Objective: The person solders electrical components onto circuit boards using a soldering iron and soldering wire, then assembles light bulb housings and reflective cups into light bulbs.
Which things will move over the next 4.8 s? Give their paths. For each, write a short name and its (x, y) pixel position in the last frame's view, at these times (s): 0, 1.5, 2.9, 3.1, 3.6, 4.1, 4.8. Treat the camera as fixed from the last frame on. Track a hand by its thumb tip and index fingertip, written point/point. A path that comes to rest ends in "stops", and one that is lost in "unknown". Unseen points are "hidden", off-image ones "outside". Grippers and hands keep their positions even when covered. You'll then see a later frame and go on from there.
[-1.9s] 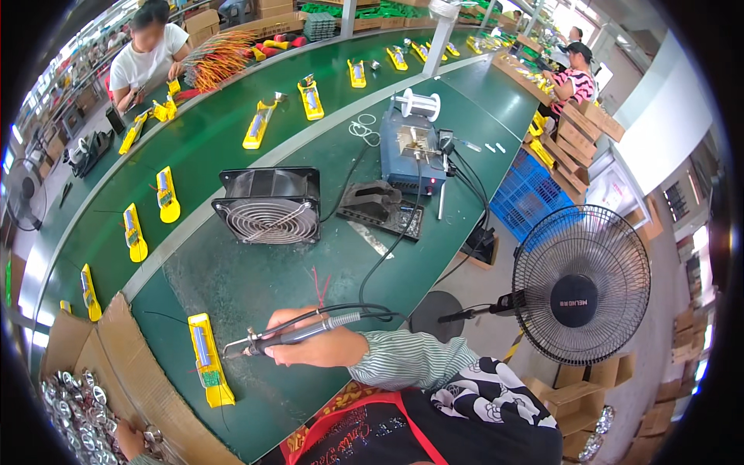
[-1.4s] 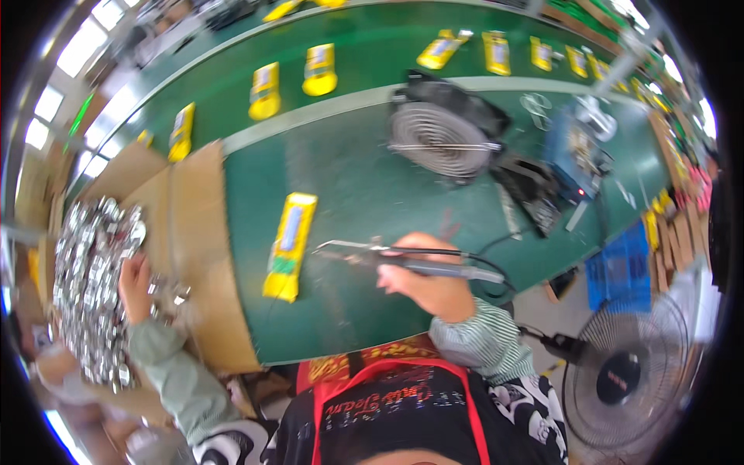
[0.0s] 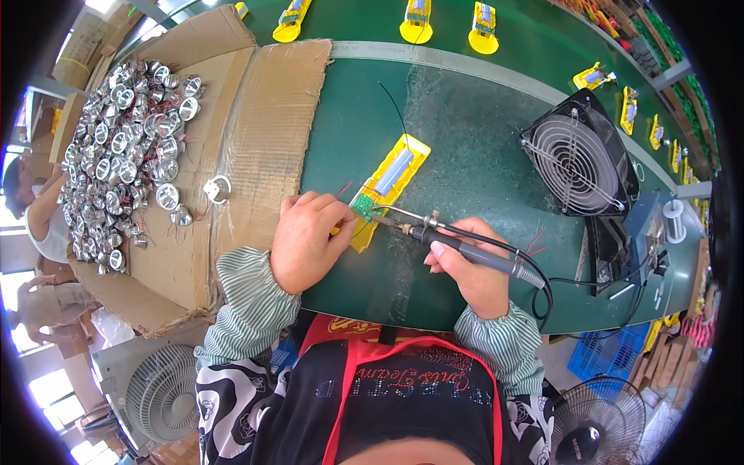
grey soldering iron: (465, 249) (490, 254) (463, 248) (480, 247) (501, 259) (516, 256) (519, 249)
yellow housing with circuit board: (385, 188) (385, 188) (385, 188) (385, 188) (382, 191) (451, 86) (603, 83)
yellow housing with circuit board: (482, 27) (482, 27) (482, 27) (482, 27) (482, 27) (482, 27) (521, 27)
left hand: (348, 225)/(343, 223) (298, 244)/(297, 222) (347, 222)/(344, 219) (347, 221)/(344, 218) (350, 232)/(339, 221) (420, 122)/(402, 97) (529, 64)/(529, 40)
right hand: (436, 247)/(441, 236) (468, 252)/(474, 241) (432, 245)/(438, 233) (449, 240)/(454, 229) (477, 252)/(478, 242) (497, 252)/(501, 240) (503, 243)/(504, 233)

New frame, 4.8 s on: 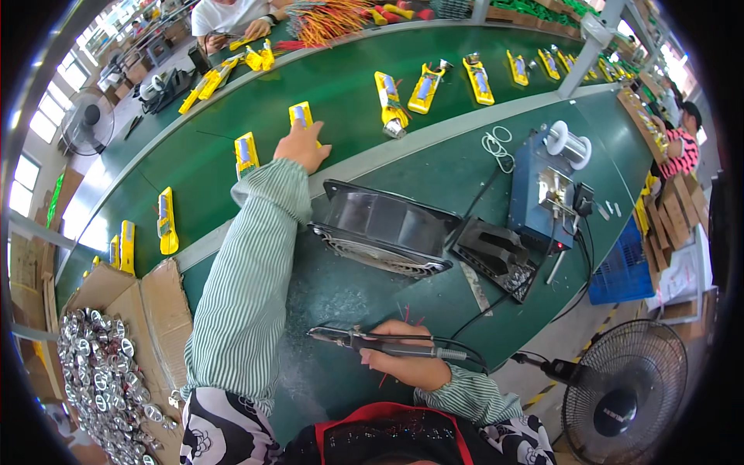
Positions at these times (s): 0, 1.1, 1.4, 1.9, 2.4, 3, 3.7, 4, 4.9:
grey soldering iron: (389, 345) (384, 374) (368, 390) (381, 394) (351, 393) (349, 389) (364, 389) (356, 389) (374, 379)
yellow housing with circuit board: (302, 120) (275, 375) stops
silver reflector cup: (199, 390) (199, 390) (211, 402) (228, 410) (247, 420) (248, 416) (250, 416) hidden hidden
left hand: (331, 148)/(320, 122) (207, 390)/(194, 376) (189, 387)/(187, 374) (246, 401)/(245, 398) (268, 400)/(261, 401) (268, 399)/(262, 399) (268, 400)/(263, 400) (276, 405)/(272, 406) (276, 405)/(273, 404)
right hand: (368, 353)/(367, 342) (356, 381)/(358, 366) (336, 399)/(337, 389) (341, 403)/(342, 392) (331, 400)/(331, 388) (324, 396)/(324, 384) (340, 396)/(342, 384) (333, 397)/(333, 385) (343, 387)/(344, 374)

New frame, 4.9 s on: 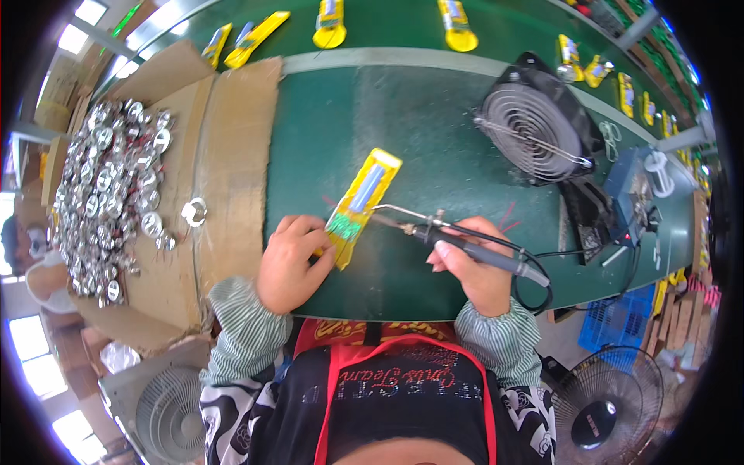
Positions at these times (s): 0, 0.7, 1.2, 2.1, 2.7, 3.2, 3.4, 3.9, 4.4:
grey soldering iron: (477, 250) (490, 238) (492, 225) (510, 238) (506, 256) (491, 257) (483, 259) (456, 270) (446, 259)
yellow housing with circuit board: (362, 206) (402, 109) (547, 32) (559, 55) stops
yellow housing with circuit board: (456, 23) (456, 23) (456, 23) (431, 49) (353, 213) stops
silver reflector cup: (194, 212) (194, 212) (194, 212) (194, 212) (194, 212) (214, 217) (245, 239) (284, 254) hidden
left hand: (329, 251)/(326, 248) (355, 155)/(348, 133) (522, 30)/(508, 33) (406, 84)/(412, 72) (271, 243)/(260, 221) (195, 218)/(193, 206) (232, 218)/(231, 195) (306, 241)/(303, 238) (322, 252)/(320, 246)
right hand: (441, 246)/(444, 234) (464, 233)/(464, 224) (472, 219)/(470, 211) (483, 230)/(484, 221) (479, 247)/(486, 233) (458, 248)/(464, 236) (451, 253)/(458, 240) (427, 269)/(432, 255) (415, 259)/(420, 248)

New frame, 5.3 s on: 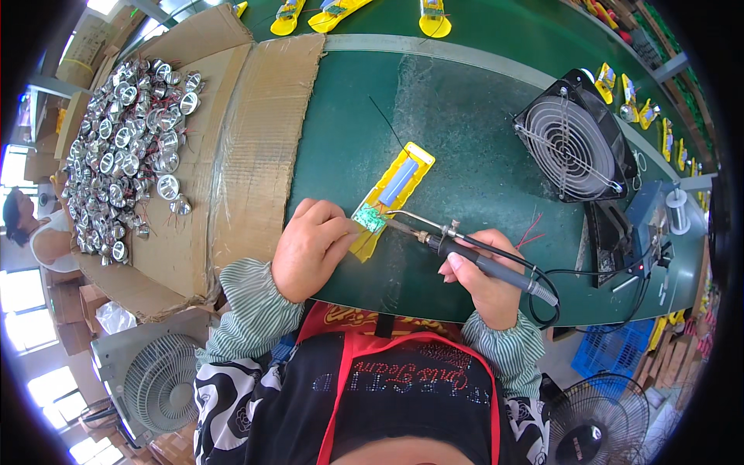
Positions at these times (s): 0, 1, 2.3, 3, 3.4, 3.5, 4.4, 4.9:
grey soldering iron: (482, 263) (468, 257) (533, 244) (532, 235) (533, 245) (528, 246) (511, 253) (474, 243)
yellow housing with circuit board: (388, 200) (388, 200) (498, 61) (580, 48) stops
yellow housing with circuit board: (434, 15) (434, 15) (434, 15) (450, 13) (392, 126) (378, 157) (372, 176) (372, 176)
silver reflector cup: hidden hidden hidden hidden hidden hidden (260, 184) (318, 223)
left hand: (350, 239)/(350, 230) (352, 229)/(347, 225) (468, 89)/(459, 66) (464, 46)/(455, 33) (386, 188)/(394, 163) (373, 225)/(382, 197) (259, 159)/(258, 159) (334, 221)/(330, 217)
right hand: (454, 258)/(458, 248) (435, 252)/(440, 239) (512, 233)/(517, 225) (510, 224)/(516, 219) (515, 232)/(521, 224) (511, 234)/(517, 226) (482, 241)/(488, 230) (443, 239)/(447, 226)

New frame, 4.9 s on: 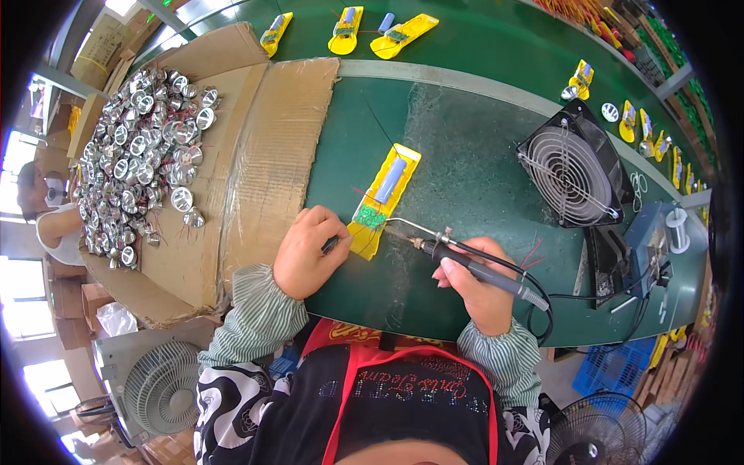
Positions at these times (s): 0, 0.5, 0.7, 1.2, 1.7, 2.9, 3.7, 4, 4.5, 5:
grey soldering iron: (477, 269) (464, 260) (466, 261) (468, 263) (472, 261) (487, 270) (460, 253) (461, 253) (498, 262) (525, 266)
yellow housing with circuit board: (384, 200) (384, 200) (384, 200) (384, 200) (384, 200) (384, 200) (384, 200) (384, 200) (381, 201) (442, 128)
silver reflector cup: (330, 244) (331, 246) (332, 246) hidden hidden (329, 254) (339, 232) (339, 231) hidden hidden
right hand: (447, 264)/(452, 252) (434, 257)/(439, 246) (435, 257)/(441, 246) (439, 260)/(445, 248) (441, 257)/(447, 246) (457, 262)/(462, 252) (430, 251)/(435, 241) (430, 252)/(436, 240) (470, 255)/(475, 245) (501, 256)/(506, 246)

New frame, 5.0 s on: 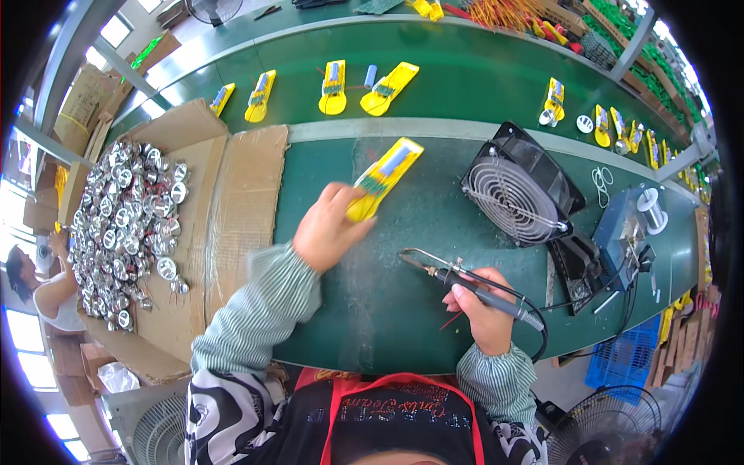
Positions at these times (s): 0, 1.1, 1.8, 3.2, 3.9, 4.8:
grey soldering iron: (482, 294) (486, 286) hidden (489, 281) (474, 282) (465, 292)
yellow housing with circuit board: (382, 179) (503, 97) stops
yellow housing with circuit board: (389, 88) (389, 88) (414, 81) (335, 229) (317, 258) (317, 258)
handful of silver reflector cups: hidden hidden hidden hidden (138, 257) (209, 194)
left hand: (371, 222)/(360, 192) (409, 77)/(390, 77) (408, 75)/(395, 68) (329, 267)/(323, 229) (136, 259)/(137, 259) (230, 226)/(225, 205)

